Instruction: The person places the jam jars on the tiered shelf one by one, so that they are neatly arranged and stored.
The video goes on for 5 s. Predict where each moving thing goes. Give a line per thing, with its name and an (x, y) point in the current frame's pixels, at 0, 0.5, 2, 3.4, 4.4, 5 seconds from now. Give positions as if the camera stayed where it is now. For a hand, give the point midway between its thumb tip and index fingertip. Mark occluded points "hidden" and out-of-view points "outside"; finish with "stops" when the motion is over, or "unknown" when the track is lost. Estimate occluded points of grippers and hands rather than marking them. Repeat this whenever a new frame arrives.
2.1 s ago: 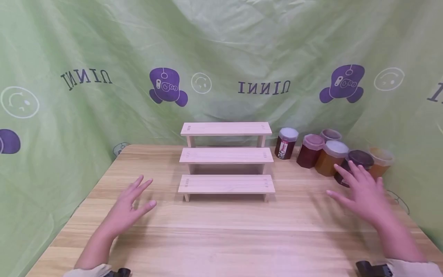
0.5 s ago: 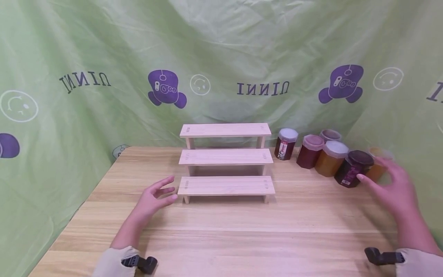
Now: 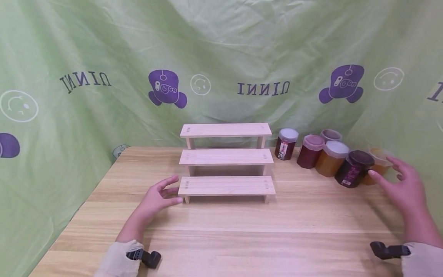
orange jam jar with translucent lid: (377, 165) (377, 165) (377, 166) (381, 173) (385, 178) (378, 176)
right hand: (383, 164) (388, 164) (384, 157) (390, 165) (396, 167) (389, 164)

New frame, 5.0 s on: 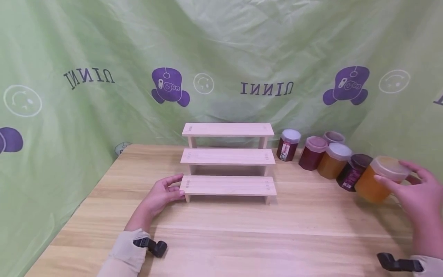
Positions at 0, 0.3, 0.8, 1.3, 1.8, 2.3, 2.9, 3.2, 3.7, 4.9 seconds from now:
orange jam jar with translucent lid: (381, 179) (373, 177) (354, 171) (337, 167) (313, 164) (293, 164) (280, 162) (273, 159) (260, 154) (233, 132)
right hand: (393, 168) (381, 167) (364, 161) (346, 158) (321, 154) (300, 154) (284, 151) (277, 149) (263, 143) (235, 119)

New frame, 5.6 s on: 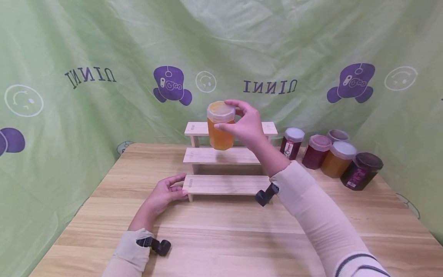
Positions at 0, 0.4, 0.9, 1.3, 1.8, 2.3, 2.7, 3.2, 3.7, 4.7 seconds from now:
orange jam jar with translucent lid: (221, 126) (216, 120) (211, 118) (209, 116) (206, 113) stops
right hand: (221, 113) (214, 106) (210, 105) (209, 103) (206, 99) (206, 99) (211, 100) (216, 107) (221, 117) (235, 135)

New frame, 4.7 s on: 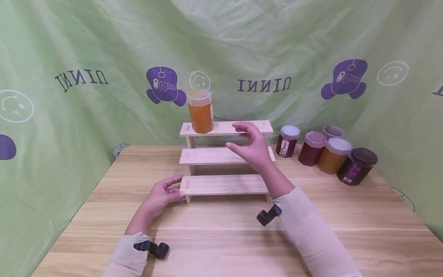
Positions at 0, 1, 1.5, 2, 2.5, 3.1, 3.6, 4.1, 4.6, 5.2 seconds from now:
right hand: (230, 134) (257, 149) (270, 154) (291, 156) (310, 154) (335, 158) (351, 158) (365, 159) (374, 162) (373, 161)

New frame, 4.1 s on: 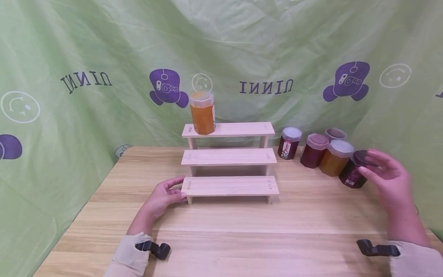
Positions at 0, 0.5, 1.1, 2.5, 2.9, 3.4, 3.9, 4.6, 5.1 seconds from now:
dark purple jam jar with dark lid: (357, 169) (357, 169) (357, 169) (357, 173) (354, 174) (351, 177) (346, 175) (334, 171) (325, 168)
right hand: (367, 162) (376, 165) (375, 163) (369, 165) (368, 167) (365, 168) (360, 166) (346, 162) (337, 161)

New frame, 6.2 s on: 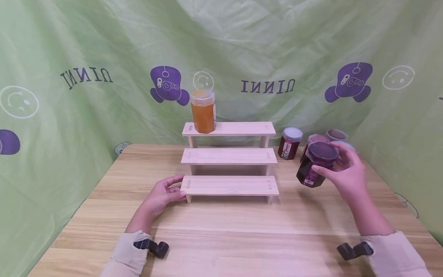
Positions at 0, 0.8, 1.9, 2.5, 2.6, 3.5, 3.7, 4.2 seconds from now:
dark purple jam jar with dark lid: (316, 165) (303, 152) (286, 131) (274, 122) (272, 120) (263, 115) (261, 115) (259, 112)
right hand: (324, 156) (310, 142) (291, 117) (277, 107) (276, 105) (266, 102) (265, 101) (263, 99)

